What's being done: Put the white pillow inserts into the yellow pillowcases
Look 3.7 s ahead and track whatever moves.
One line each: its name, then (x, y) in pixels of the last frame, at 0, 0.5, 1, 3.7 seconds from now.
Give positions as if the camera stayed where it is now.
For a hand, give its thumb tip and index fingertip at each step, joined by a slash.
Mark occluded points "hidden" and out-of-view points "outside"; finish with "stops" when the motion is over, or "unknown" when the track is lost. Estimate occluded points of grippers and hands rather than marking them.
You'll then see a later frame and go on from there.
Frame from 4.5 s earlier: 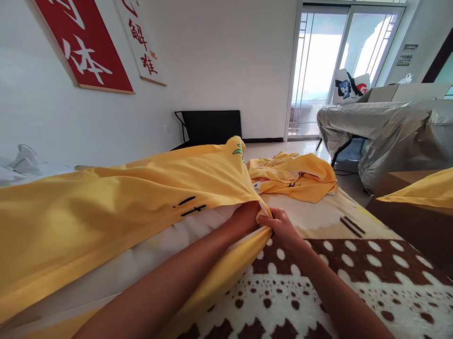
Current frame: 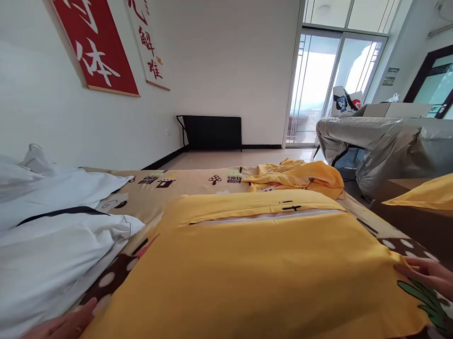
yellow pillowcase with white pillow insert: hidden (259, 258) (256, 258) (257, 240)

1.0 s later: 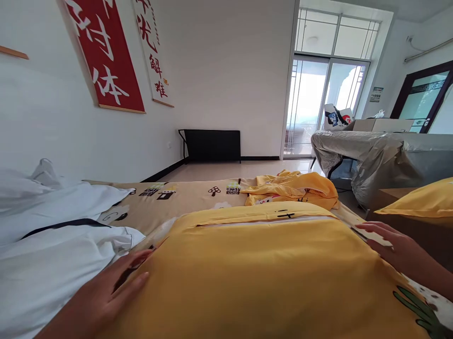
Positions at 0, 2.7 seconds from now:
yellow pillowcase with white pillow insert: (255, 268) (255, 247)
right hand: (365, 242)/(353, 231) (374, 195)/(370, 203)

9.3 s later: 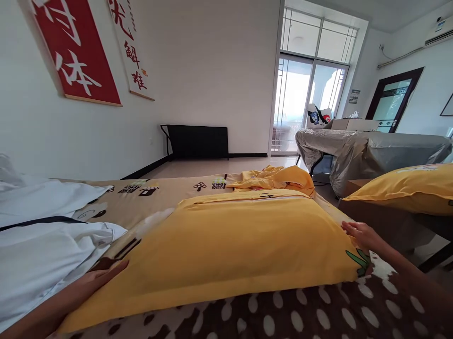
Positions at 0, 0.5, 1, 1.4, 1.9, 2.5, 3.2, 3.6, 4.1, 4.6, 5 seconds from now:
yellow pillowcase with white pillow insert: (237, 247) (231, 237) (239, 245) (236, 241) (245, 240) (218, 169) (231, 189) (242, 191) (245, 191) stops
right hand: (340, 226)/(341, 233) (328, 199)/(321, 203) (283, 223)/(275, 207) (277, 219)/(269, 212) (294, 202)/(301, 210) (311, 173)/(309, 185) (228, 206)/(229, 211) (202, 221)/(197, 222) (198, 227)/(196, 233) (194, 235)/(192, 237) (194, 234)/(196, 238)

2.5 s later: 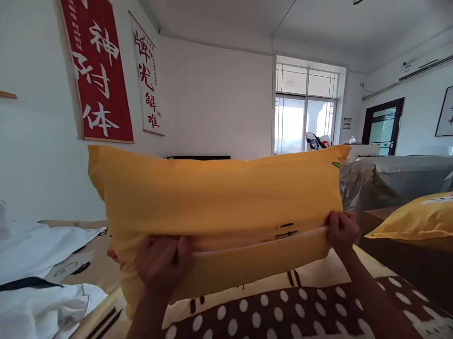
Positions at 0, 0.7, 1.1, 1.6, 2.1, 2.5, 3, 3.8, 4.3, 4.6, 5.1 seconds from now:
yellow pillowcase with white pillow insert: (226, 217) (240, 238) (253, 239) (256, 238) (258, 240) stops
left hand: (181, 240)/(176, 263) (190, 274)/(190, 287) (187, 274)/(183, 293) (182, 274)/(183, 271) (184, 286)/(190, 273) (186, 268)/(189, 273) (184, 276)/(180, 289) (186, 286)/(185, 295) (189, 287)/(186, 296) (189, 285)/(188, 294) (193, 280)/(189, 291)
right hand: (332, 215)/(332, 229) (238, 263)/(238, 270) (205, 284)/(199, 286) (199, 295)/(196, 305) (194, 309)/(191, 312) (194, 308)/(197, 315) (199, 300)/(189, 301) (188, 298)/(184, 305) (186, 300)/(184, 306) (187, 298)/(184, 303) (192, 295)/(189, 299)

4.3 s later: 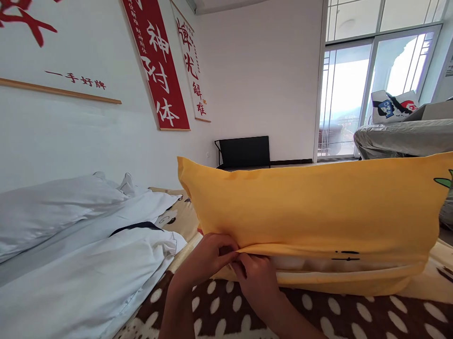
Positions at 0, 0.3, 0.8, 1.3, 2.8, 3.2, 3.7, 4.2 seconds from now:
yellow pillowcase with white pillow insert: (311, 226) (309, 224) (308, 223) (303, 219) stops
left hand: (239, 254)/(237, 260) (238, 252)/(238, 259) (241, 248)/(239, 256) (244, 240)/(242, 246) (251, 249)/(259, 248) (252, 243)/(259, 245) (246, 241)/(255, 246) (248, 245)/(255, 248)
right hand: (237, 262)/(236, 266) (238, 261)/(236, 264) (242, 259)/(240, 262) (253, 251)/(251, 258) (269, 245)/(262, 249) (268, 247)/(263, 251) (269, 247)/(264, 251) (270, 247)/(269, 252)

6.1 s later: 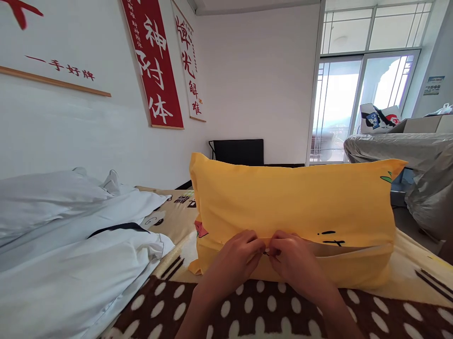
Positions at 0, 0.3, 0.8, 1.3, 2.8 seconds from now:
left hand: (259, 250)/(263, 257) (258, 248)/(259, 259) (257, 245)/(259, 255) (258, 240)/(261, 248) (270, 245)/(260, 253)

